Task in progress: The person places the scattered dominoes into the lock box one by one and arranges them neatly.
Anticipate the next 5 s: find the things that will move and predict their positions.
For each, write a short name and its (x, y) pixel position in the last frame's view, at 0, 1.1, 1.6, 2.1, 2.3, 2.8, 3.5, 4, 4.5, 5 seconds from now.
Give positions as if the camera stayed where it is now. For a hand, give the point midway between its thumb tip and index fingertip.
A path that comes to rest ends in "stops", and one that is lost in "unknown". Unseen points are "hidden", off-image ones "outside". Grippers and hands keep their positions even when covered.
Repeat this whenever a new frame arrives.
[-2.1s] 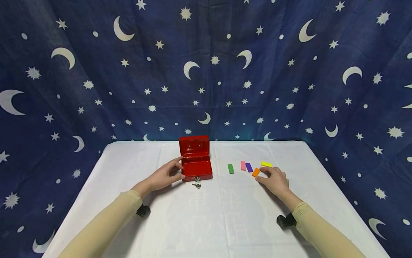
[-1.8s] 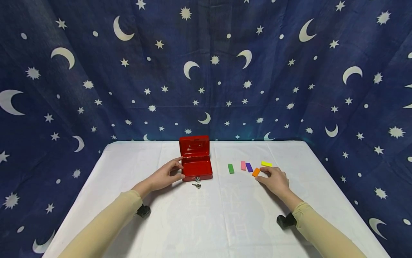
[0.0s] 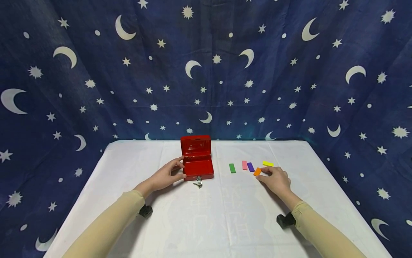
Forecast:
orange domino: (257, 172) (257, 171) (248, 163) (227, 162) (221, 162) (207, 162) (194, 162) (189, 164) (187, 168) (186, 169)
right hand: (262, 175) (262, 174) (252, 165) (231, 163) (223, 164) (209, 164) (197, 163) (192, 166) (189, 169) (189, 170)

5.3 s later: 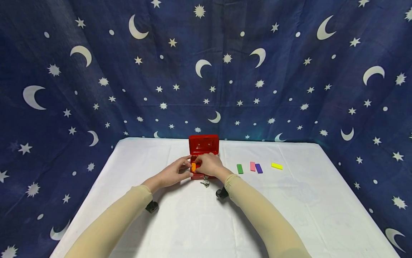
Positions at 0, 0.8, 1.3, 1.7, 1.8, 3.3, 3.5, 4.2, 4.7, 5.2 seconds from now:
right hand: (196, 169) (196, 169) (196, 168) (200, 164) (202, 163) (260, 165) (265, 167) (280, 168) (284, 170) (282, 173)

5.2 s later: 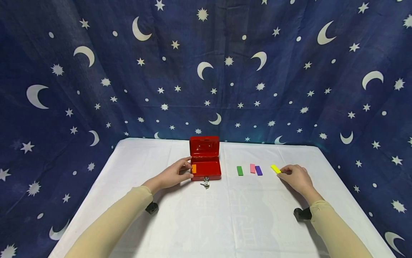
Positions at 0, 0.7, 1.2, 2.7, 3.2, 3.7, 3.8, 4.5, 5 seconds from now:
yellow domino: (276, 169) (274, 169) (274, 169) (274, 169) (274, 169) (274, 169) (274, 169) (273, 169) (256, 163)
right hand: (283, 175) (279, 170) (278, 171) (278, 171) (278, 171) (278, 171) (278, 171) (276, 171) (259, 165)

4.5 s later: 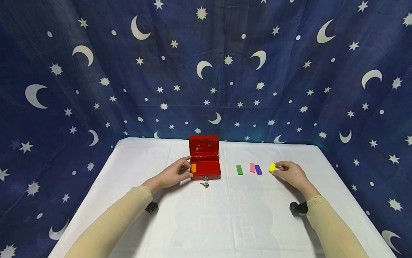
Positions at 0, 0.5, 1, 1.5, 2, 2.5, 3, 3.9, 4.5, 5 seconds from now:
yellow domino: (272, 168) (255, 163) (238, 163) (224, 166) (216, 165) (207, 164) (201, 164) (199, 167) stops
right hand: (276, 170) (259, 164) (241, 165) (227, 167) (218, 166) (210, 164) (204, 165) (202, 169) stops

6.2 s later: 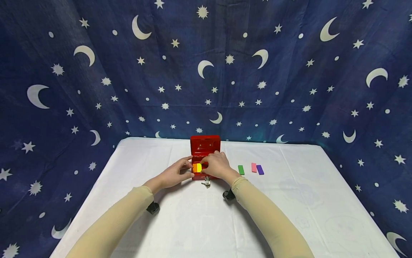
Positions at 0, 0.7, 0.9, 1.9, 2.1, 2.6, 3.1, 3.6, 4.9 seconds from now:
right hand: (202, 169) (202, 168) (202, 168) (238, 159) (247, 158) (259, 163) (261, 168) stops

